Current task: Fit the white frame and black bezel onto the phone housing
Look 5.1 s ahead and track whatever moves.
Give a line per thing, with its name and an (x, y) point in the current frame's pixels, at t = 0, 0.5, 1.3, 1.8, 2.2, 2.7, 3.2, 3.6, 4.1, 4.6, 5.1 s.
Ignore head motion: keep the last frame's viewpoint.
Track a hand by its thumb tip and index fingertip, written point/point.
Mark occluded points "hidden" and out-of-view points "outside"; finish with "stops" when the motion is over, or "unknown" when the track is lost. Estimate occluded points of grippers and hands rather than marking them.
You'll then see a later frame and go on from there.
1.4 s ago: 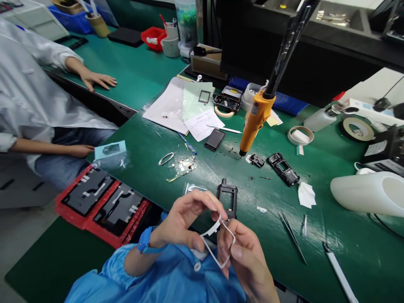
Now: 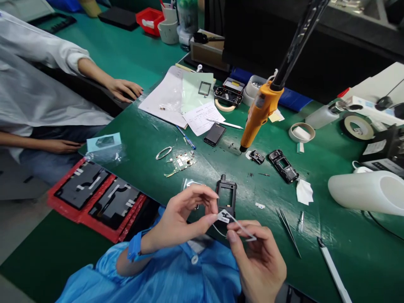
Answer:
white rectangular frame: (232, 226) (234, 229) (251, 226) (256, 225) (236, 209) (228, 208) (228, 212) (231, 209) (232, 212) (236, 210) (232, 205)
black phone housing with antenna: (225, 200) (225, 200) (228, 205) (232, 205) (230, 203) stops
metal tweezers: (289, 231) (289, 231) (289, 231) (289, 231) (289, 231) (289, 231) (287, 223) (282, 235) (261, 232) (261, 228) (255, 219)
left hand: (218, 217)/(217, 199) (224, 223)/(224, 210) (219, 199)/(247, 190) (220, 205)/(238, 185) (207, 202)/(213, 196) (215, 205)/(214, 212) (213, 206)/(210, 214) (220, 205)/(215, 213) (219, 208)/(218, 215) (221, 212)/(220, 216) (211, 214)/(214, 216)
right hand: (232, 228)/(237, 237) (226, 225)/(239, 209) (249, 217)/(261, 214) (256, 218)/(267, 210) (230, 201)/(237, 192) (223, 202)/(231, 191) (274, 216)/(285, 216) (269, 225)/(269, 228) (240, 217)/(239, 221) (242, 217)/(241, 222) (238, 207)/(239, 215)

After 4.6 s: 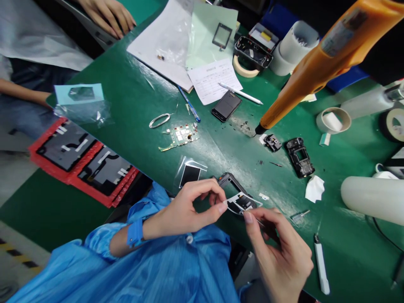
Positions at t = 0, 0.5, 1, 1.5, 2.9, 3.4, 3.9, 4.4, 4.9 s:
white rectangular frame: (243, 204) (237, 195) (234, 192) (233, 192) (234, 197) (233, 194) stops
metal tweezers: (265, 224) (258, 211) (255, 206) (254, 206) (250, 208) (248, 205) (247, 208) (245, 207) (245, 205)
left hand: (224, 202)/(223, 207) (211, 200)/(215, 204) (213, 206)/(218, 207) (219, 195)/(218, 177) (227, 201)/(231, 200) (228, 196)/(230, 197) (222, 198)/(229, 198) stops
right hand: (249, 212)/(247, 218) (244, 199)/(244, 207) (239, 195)/(239, 201) (239, 194)/(238, 200) (240, 195)/(238, 202) (239, 191)/(237, 200) (239, 195)/(238, 201) stops

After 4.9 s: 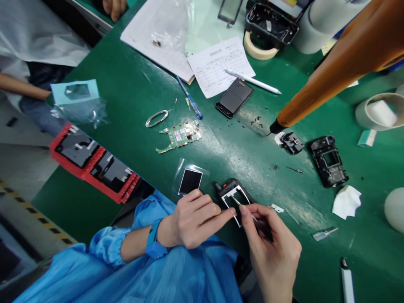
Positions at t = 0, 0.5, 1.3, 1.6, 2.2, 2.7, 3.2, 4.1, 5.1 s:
metal tweezers: (254, 217) (252, 216) (251, 215) (252, 215) (252, 218) (250, 218) (252, 218) (255, 216) (273, 246)
left hand: (223, 216)/(233, 208) (222, 213)/(232, 207) (223, 210)/(232, 206) (224, 210)/(231, 206) (225, 207)/(232, 204) (229, 205)/(230, 203) stops
right hand: (244, 208)/(243, 213) (243, 206)/(242, 212) (242, 205)/(242, 211) (242, 206)/(242, 212) (242, 205)/(242, 211) (242, 208)/(244, 211) (242, 207)/(245, 213) (248, 210)/(251, 214) (268, 239)/(264, 244)

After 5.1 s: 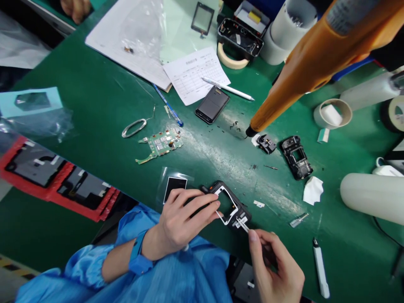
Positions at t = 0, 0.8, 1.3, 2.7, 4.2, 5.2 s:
white rectangular frame: (225, 205) (226, 207) (226, 207) (230, 209) (234, 210) (234, 207)
metal tweezers: (256, 238) (255, 239) (257, 240) (256, 237) (261, 236) (269, 236)
left hand: (216, 205)/(219, 204) (215, 204)/(218, 205) (214, 204)/(217, 206) (231, 214)/(236, 210) (237, 213)/(241, 212) (236, 207)/(239, 211)
right hand: (251, 233)/(248, 238) (245, 228)/(244, 234) (247, 229)/(245, 235) (248, 222)/(244, 229) (258, 227)/(250, 232) (264, 233)/(260, 233)

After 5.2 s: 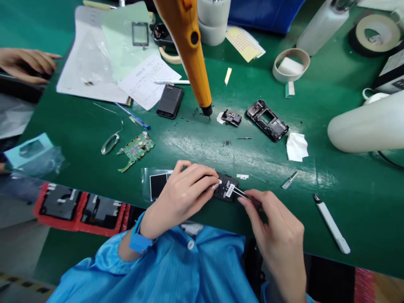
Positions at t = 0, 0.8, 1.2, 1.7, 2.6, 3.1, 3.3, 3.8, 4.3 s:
metal tweezers: (250, 199) (241, 187) (240, 186) (238, 186) (235, 185) (234, 186) (235, 188) (233, 188) (236, 191)
left hand: (214, 182)/(218, 185) (214, 179)/(215, 183) (213, 178)/(216, 183) (211, 177)/(216, 183) (213, 187)/(217, 176) (217, 187)/(220, 169) (215, 178)/(219, 174) (220, 179)/(220, 180) (219, 177)/(220, 182)
right hand: (244, 197)/(242, 199) (229, 185)/(236, 189) (228, 184)/(234, 189) (228, 184)/(234, 187) (230, 184)/(238, 191) (234, 186)/(238, 196) (235, 188)/(238, 197) (236, 191)/(237, 197) (236, 192)/(235, 196)

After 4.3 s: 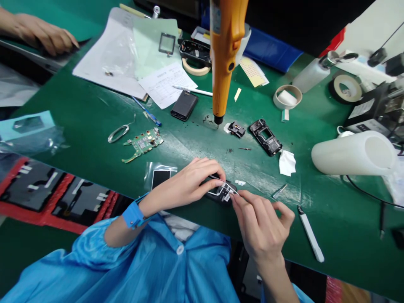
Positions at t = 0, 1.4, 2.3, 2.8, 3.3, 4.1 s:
metal tweezers: (236, 194) (235, 202) (243, 200) (239, 191) (240, 192) (238, 185)
left hand: (222, 180)/(222, 184) (222, 182)/(221, 188) (222, 183)/(220, 187) (222, 181)/(223, 185) (195, 190)/(201, 170) (188, 187)/(195, 188)
right hand: (236, 194)/(235, 198) (234, 200)/(234, 209) (228, 190)/(227, 199) (225, 186)/(224, 195) (225, 183)/(224, 193) (223, 182)/(223, 191)

